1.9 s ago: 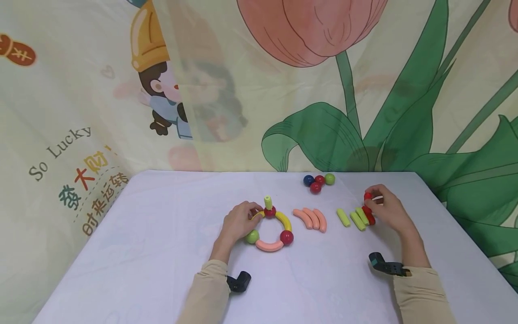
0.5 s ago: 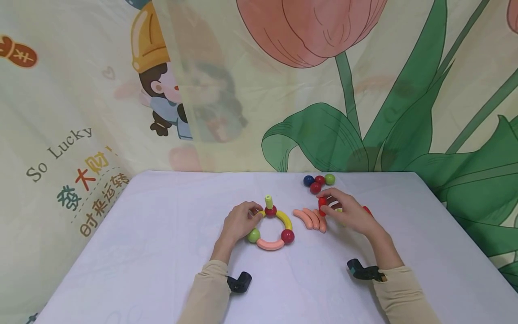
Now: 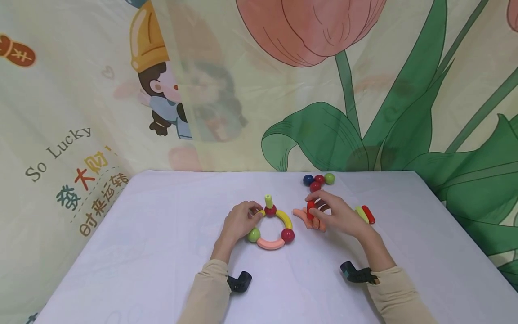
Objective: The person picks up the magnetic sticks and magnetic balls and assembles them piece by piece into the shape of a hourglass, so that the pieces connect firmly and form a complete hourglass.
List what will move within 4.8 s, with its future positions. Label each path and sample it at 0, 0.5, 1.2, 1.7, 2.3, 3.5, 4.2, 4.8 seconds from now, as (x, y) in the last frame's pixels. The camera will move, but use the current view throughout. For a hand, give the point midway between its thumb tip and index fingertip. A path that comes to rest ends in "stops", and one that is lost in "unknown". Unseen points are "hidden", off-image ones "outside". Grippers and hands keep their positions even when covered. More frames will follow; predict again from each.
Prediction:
magnetic ring assembly of curved sticks and balls: (271, 229) (271, 229) (271, 229) (271, 229) (270, 231) (270, 234) (275, 243) (280, 250)
red magnetic stick: (311, 210) (301, 215) (291, 221) stops
lime green magnetic stick: (269, 202) (269, 202) (269, 202) (269, 202) (264, 206) (258, 210) (256, 224) (261, 237)
left hand: (261, 213) (261, 213) (260, 214) (260, 213) (260, 215) (263, 218) (253, 227) (270, 229)
right hand: (307, 208) (298, 214) (288, 222) (288, 224) (324, 203) (339, 200) (343, 202) (346, 203)

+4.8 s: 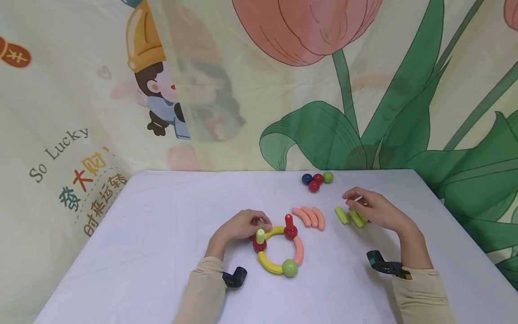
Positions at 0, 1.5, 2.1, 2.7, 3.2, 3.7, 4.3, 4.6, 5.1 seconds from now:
magnetic ring assembly of curved sticks and balls: (279, 249) (272, 230) stops
red magnetic stick: (289, 221) (269, 203) stops
red magnetic stick: hidden (367, 213) (368, 210) (356, 199) (342, 198) (335, 196) (324, 198) (319, 200) (304, 209)
lime green magnetic stick: (260, 237) (257, 228) stops
left hand: (269, 228) (261, 217) stops
right hand: (344, 202) (364, 210) (364, 203) (354, 194) (341, 192) (333, 191) (322, 194) (317, 196) (302, 207)

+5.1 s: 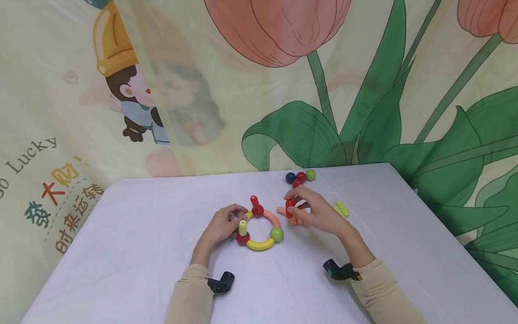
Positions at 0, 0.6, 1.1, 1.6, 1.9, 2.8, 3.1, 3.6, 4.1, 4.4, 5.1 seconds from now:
red magnetic stick: (289, 208) (276, 223) stops
red magnetic ball: (297, 184) (297, 184) (297, 184) (297, 184) (297, 184) (297, 187) (298, 189) (296, 192) (295, 193) (293, 192) (288, 197)
right hand: (286, 206) (273, 223) (277, 213) (304, 187) (304, 183) (295, 187) (296, 189) (295, 191) (293, 192) (292, 191) (286, 196)

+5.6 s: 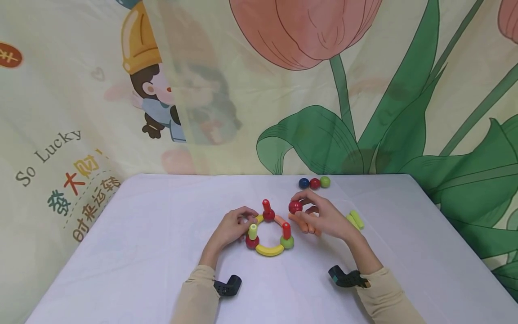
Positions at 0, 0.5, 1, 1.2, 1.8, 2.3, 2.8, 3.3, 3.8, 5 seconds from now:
red magnetic stick: (287, 230) (287, 230) (287, 230) (287, 230) (285, 230) (281, 230) (276, 229) (281, 229) stops
red magnetic ball: (295, 207) (291, 210) (286, 218) (286, 218) (281, 218) (274, 219) (267, 219) (272, 216) stops
lime green magnetic stick: (253, 231) (253, 231) (253, 231) (253, 231) (258, 232) (261, 231) stops
left hand: (256, 220) (254, 216) (251, 224) (254, 227) (256, 231) (258, 234) (259, 233) (260, 233) stops
right hand: (294, 208) (289, 212) (285, 221) (285, 220) (282, 235) (279, 235) (277, 236) (281, 226) (272, 210) (273, 220)

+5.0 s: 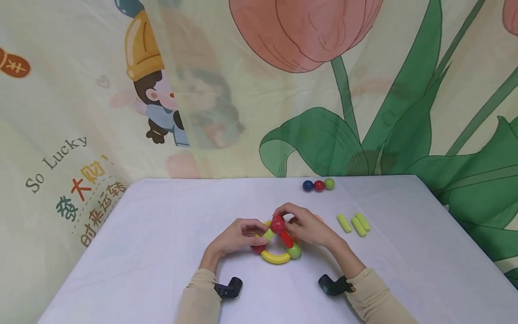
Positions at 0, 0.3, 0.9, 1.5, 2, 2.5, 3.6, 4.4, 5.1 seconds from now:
lime green magnetic stick: (344, 223) (344, 223) (344, 223) (344, 223) (344, 223) (343, 222) (339, 218) (330, 214) (316, 210)
right hand: (277, 223) (277, 224) (295, 213) (320, 207) (334, 211) (337, 221) (334, 213) (328, 207) (316, 204)

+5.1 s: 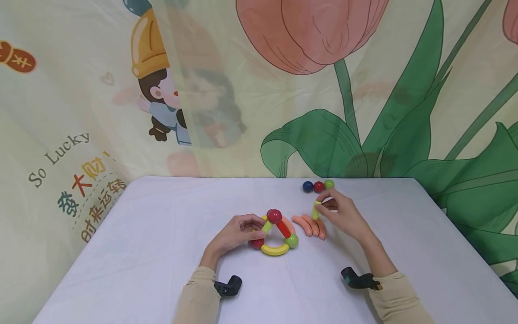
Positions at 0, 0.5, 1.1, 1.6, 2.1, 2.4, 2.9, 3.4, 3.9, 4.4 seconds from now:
lime green magnetic stick: (316, 211) (307, 209) (298, 205) (291, 204) (286, 206) (287, 206) (287, 209) (285, 210) (282, 210) (281, 203)
lime green magnetic stick: (267, 228) (267, 228) (266, 227) (267, 227) (267, 228) (267, 228) (264, 233) (263, 236) (261, 237) (270, 235)
left hand: (265, 231) (265, 231) (265, 231) (265, 231) (265, 231) (265, 231) (257, 220) (261, 222) (267, 222) (262, 221)
right hand: (316, 205) (309, 204) (303, 202) (296, 204) (292, 205) (294, 204) (317, 198) (327, 197) (343, 204) (352, 214)

